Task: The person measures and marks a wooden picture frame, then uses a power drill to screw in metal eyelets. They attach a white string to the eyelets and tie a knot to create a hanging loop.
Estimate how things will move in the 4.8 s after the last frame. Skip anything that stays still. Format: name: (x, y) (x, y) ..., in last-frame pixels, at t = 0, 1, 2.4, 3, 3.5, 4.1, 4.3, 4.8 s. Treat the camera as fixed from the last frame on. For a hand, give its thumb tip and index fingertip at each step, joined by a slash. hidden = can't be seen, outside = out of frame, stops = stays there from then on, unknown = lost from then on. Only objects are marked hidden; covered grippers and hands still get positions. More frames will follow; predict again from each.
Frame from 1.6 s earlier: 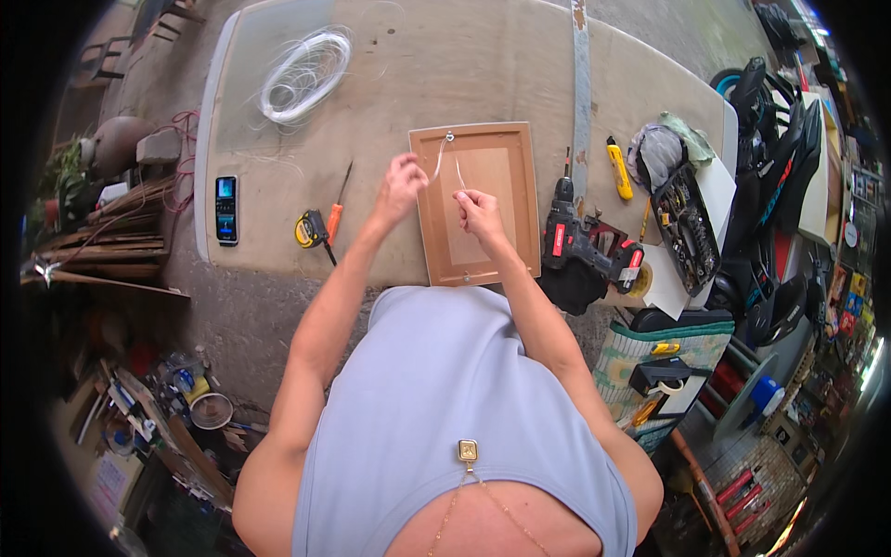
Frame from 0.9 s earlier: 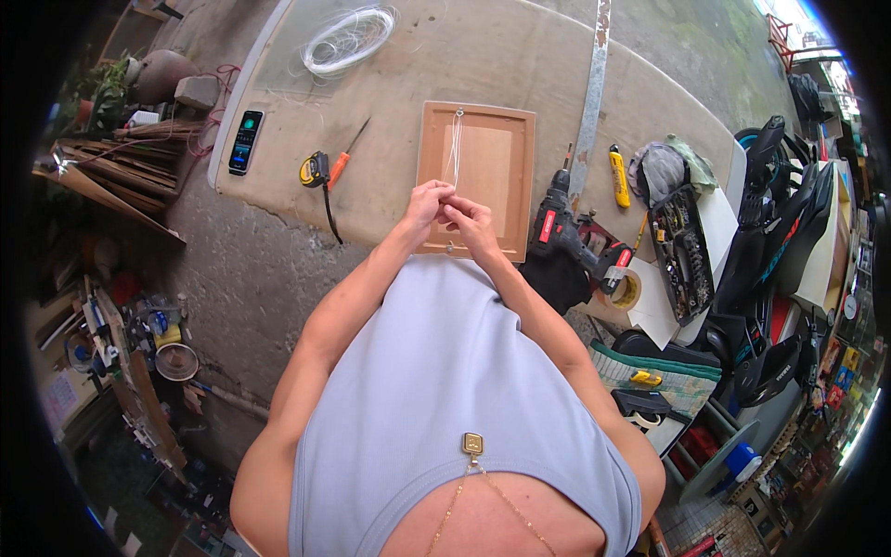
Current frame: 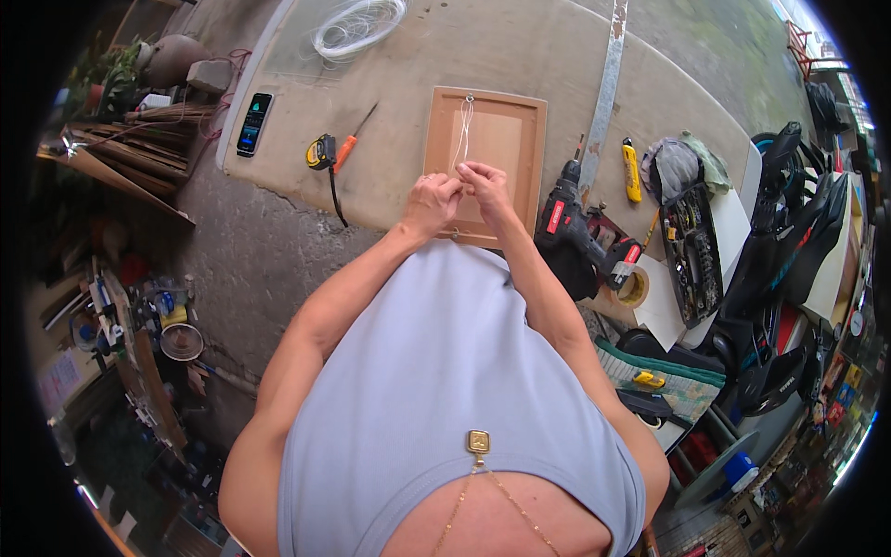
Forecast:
white hanging string: (462, 139) (468, 145) (476, 142) (475, 147) (476, 164) (469, 164) (469, 168) (470, 175)
left hand: (456, 193)/(453, 191) (447, 177)/(432, 159) (459, 176)/(456, 170) (451, 223)/(452, 167) (455, 216)/(450, 152) (455, 206)/(462, 132) (455, 206)/(462, 131) (460, 203)/(467, 126)
right hand: (463, 166)/(459, 168) (491, 169)/(491, 151) (484, 172)/(485, 172) (462, 213)/(463, 210) (478, 203)/(475, 214) (462, 215)/(456, 240) (460, 223)/(454, 246) (461, 231)/(451, 247)

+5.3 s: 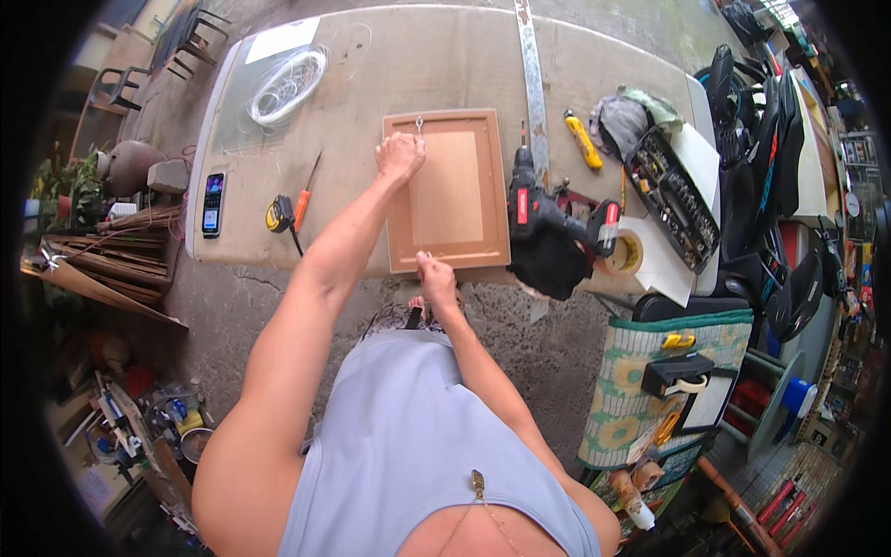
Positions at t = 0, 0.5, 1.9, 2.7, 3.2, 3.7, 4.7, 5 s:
white hanging string: (420, 195) (417, 200) (417, 176) (425, 193) (381, 219) (412, 170) (401, 175) (395, 175)
left hand: (421, 145)/(413, 146) (412, 134)/(406, 141) (401, 184)/(419, 192) (394, 227)/(389, 231) (428, 195)/(416, 196) (406, 195)/(411, 212) (390, 203)/(402, 219) (376, 223)/(382, 237)
right hand: (421, 254)/(421, 276) (422, 255)/(427, 274) (432, 235)/(441, 254) (456, 253)/(461, 266) (397, 269)/(411, 278) (426, 189)/(421, 207) (417, 178)/(406, 191) (411, 172)/(404, 189)

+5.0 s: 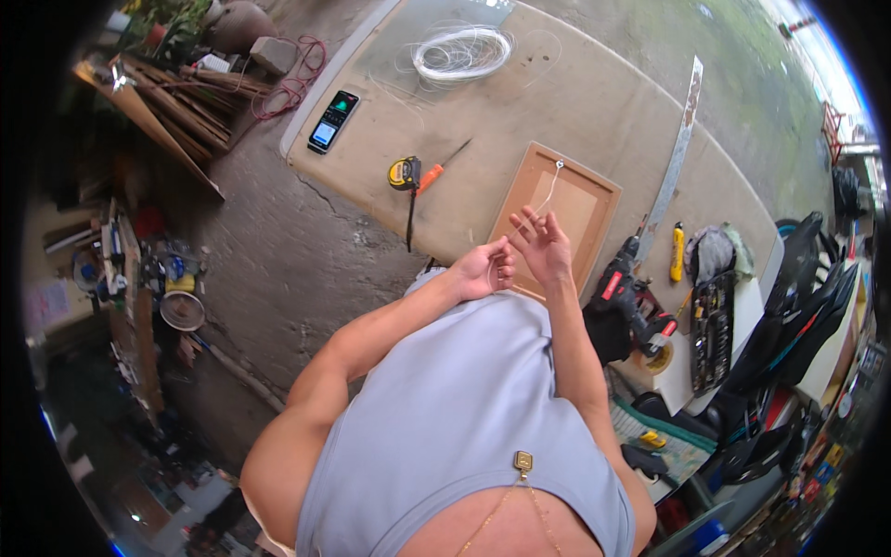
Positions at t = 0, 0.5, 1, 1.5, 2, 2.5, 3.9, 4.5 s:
white hanging string: (542, 207) (548, 214) (547, 225) stops
left hand: (503, 235)/(504, 252) (356, 128)/(344, 112) (348, 116)/(344, 99) (325, 143)/(316, 127) (333, 130)/(324, 110) (321, 141)/(316, 124) (321, 122)/(320, 123) (320, 129)/(319, 129)
right hand: (554, 212)/(542, 223) (545, 234)/(536, 243) (541, 246)/(531, 255) stops

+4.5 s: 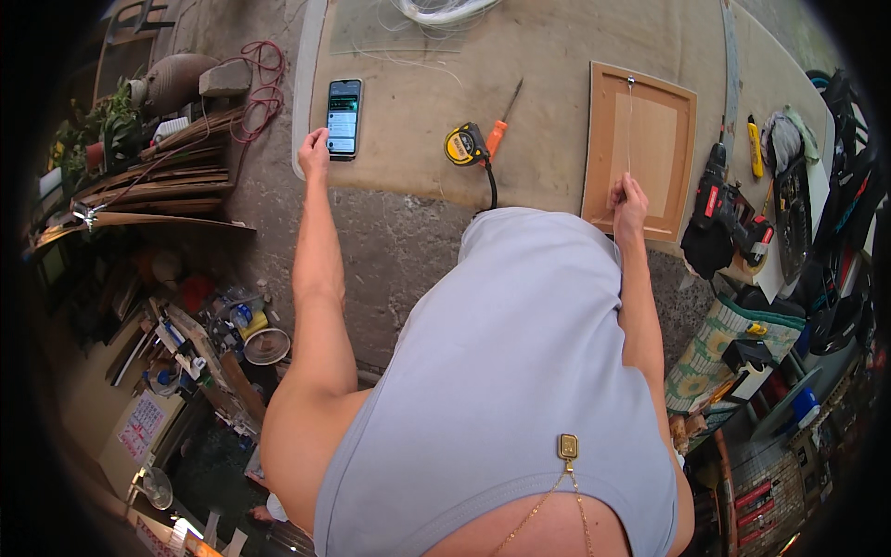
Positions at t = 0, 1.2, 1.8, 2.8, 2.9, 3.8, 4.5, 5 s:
white hanging string: (629, 148) (631, 148) (632, 150) (624, 144) (624, 137) (634, 141) (639, 142) (649, 151)
left hand: (325, 130)/(323, 130) (332, 120)/(325, 127) (337, 147)/(326, 129) (564, 138)/(554, 123) (611, 147)/(600, 139) (602, 145)/(602, 147) (634, 189)/(634, 185) (643, 183)/(641, 195)
right hand: (627, 174)/(620, 186) (629, 173)/(620, 185) (628, 174)/(621, 186) (612, 171)/(605, 183) (609, 174)/(602, 183) (633, 172)/(632, 174) (644, 210)/(641, 220) (655, 167)/(640, 176)

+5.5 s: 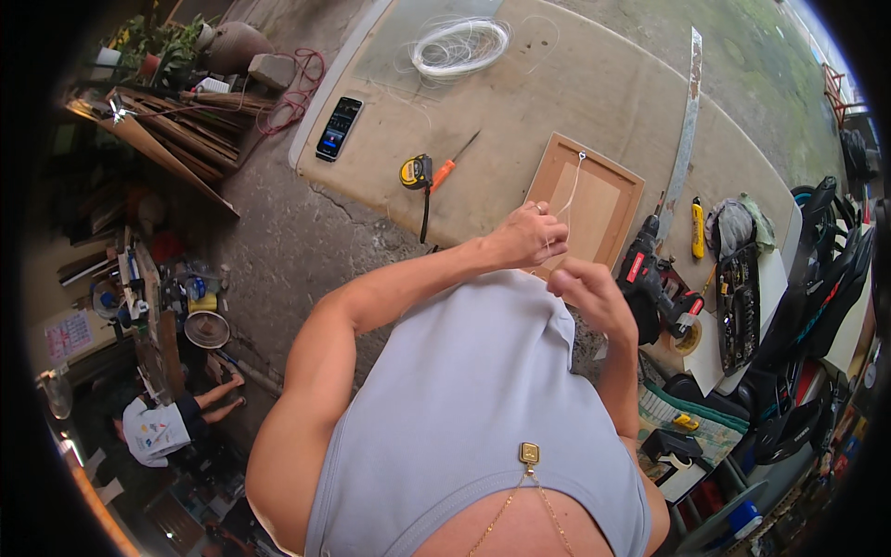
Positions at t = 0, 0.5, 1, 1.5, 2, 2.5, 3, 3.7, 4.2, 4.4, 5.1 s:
white hanging string: (571, 203) (568, 200) (557, 199) (555, 212) (553, 214) (554, 214) (564, 217) (553, 227) (555, 227) (556, 226) (549, 224)
left hand: (558, 248)/(553, 243) (539, 231)/(532, 238) (547, 232)/(538, 243) (522, 262)/(524, 252) (529, 240)/(526, 254) (541, 245)/(532, 249) (539, 267)/(539, 260) (531, 246)/(528, 259) (551, 268)/(550, 259) (545, 244)/(547, 255) (544, 249)/(542, 257)
right hand: (561, 268)/(558, 280) (566, 229)/(554, 242) (551, 259)/(551, 274) (528, 263)/(534, 278) (546, 221)/(533, 238) (559, 247)/(552, 271) (552, 256)/(547, 279) (556, 239)/(545, 258) (572, 249)/(556, 264) (560, 237)/(541, 239) (561, 246)/(548, 257)

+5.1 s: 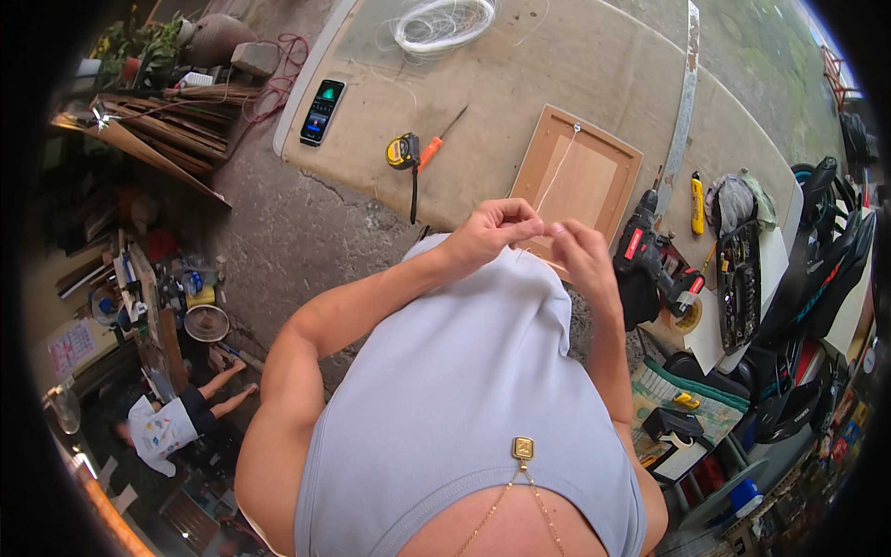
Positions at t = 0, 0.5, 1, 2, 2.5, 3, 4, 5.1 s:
white hanging string: (542, 202) (554, 204) (547, 201) (544, 185) (553, 203) (592, 206) (602, 208) (601, 205)
left hand: (537, 228)/(535, 237) (533, 259)/(535, 247) (527, 230)/(527, 243) (497, 215)/(500, 219) (489, 225)/(491, 217) (515, 238)/(513, 229) (525, 259)/(517, 252) (524, 258)/(517, 252)
right hand: (555, 225)/(542, 236) (548, 237)/(538, 262) (541, 224)/(529, 229) (518, 218)/(515, 211) (515, 231)/(519, 232) (546, 241)/(546, 242) (547, 249)/(552, 250) (543, 249)/(547, 246)

